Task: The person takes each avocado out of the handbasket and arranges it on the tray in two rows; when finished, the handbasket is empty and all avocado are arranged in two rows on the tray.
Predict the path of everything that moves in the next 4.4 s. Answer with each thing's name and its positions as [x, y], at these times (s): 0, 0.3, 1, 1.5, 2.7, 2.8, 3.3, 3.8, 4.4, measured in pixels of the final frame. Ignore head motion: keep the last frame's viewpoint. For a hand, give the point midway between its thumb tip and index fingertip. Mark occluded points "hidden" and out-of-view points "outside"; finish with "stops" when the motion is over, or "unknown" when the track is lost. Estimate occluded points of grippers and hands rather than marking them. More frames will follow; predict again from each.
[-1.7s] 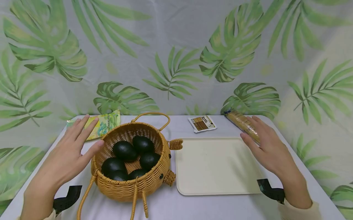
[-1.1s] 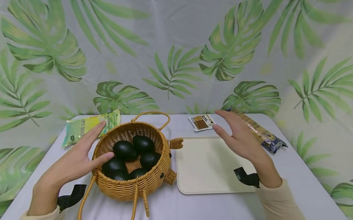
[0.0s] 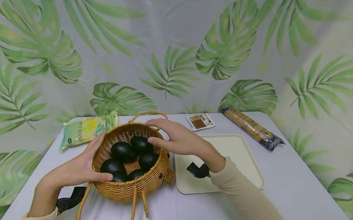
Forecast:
right hand: [150, 132] [136, 140] [117, 166] [116, 176] [120, 180] [120, 179] [121, 177] [121, 173] [121, 171]

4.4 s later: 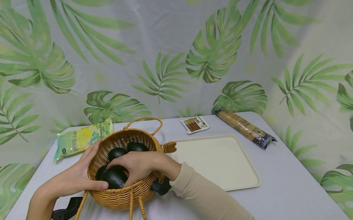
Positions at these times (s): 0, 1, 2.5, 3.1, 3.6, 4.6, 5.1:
dark green avocado: [116, 178] [118, 168] [137, 158] [145, 156] [156, 150] [180, 137] [187, 137]
right hand: [117, 177] [119, 164] [143, 156] [152, 154] [161, 149] [184, 136] [190, 135]

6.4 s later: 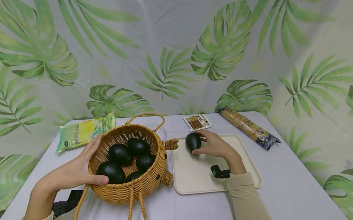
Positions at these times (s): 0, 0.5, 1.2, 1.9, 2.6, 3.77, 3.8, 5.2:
right hand: [195, 141] [193, 142] [194, 142] [190, 143] [193, 141] [164, 133] [162, 133] [128, 165]

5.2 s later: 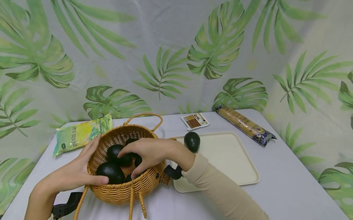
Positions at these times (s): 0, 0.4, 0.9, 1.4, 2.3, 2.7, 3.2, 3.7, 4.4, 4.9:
right hand: [127, 166] [127, 171] [131, 177] [134, 180] [132, 182] [132, 181] [133, 180] [134, 177] [130, 176] [130, 177]

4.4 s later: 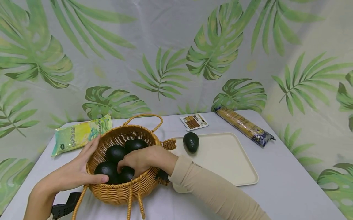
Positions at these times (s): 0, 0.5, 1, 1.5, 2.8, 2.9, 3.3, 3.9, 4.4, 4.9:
dark green avocado: [127, 175] [127, 175] [126, 174] [120, 167] [130, 154] [131, 153] [137, 150] [149, 147] [161, 144] [171, 143]
right hand: [129, 177] [129, 178] [128, 175] [122, 166] [133, 152] [134, 152] [141, 149] [152, 145] [165, 144] [175, 142]

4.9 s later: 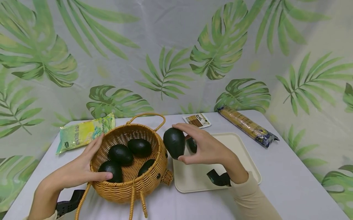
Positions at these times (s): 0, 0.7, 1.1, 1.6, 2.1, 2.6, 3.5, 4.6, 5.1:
dark green avocado: [174, 142] [190, 137] [196, 136] [205, 133] [212, 134] [212, 139] [210, 141] stops
right hand: [178, 142] [193, 137] [199, 135] [208, 132] [213, 132] [213, 136] [212, 140] [211, 132] [206, 131]

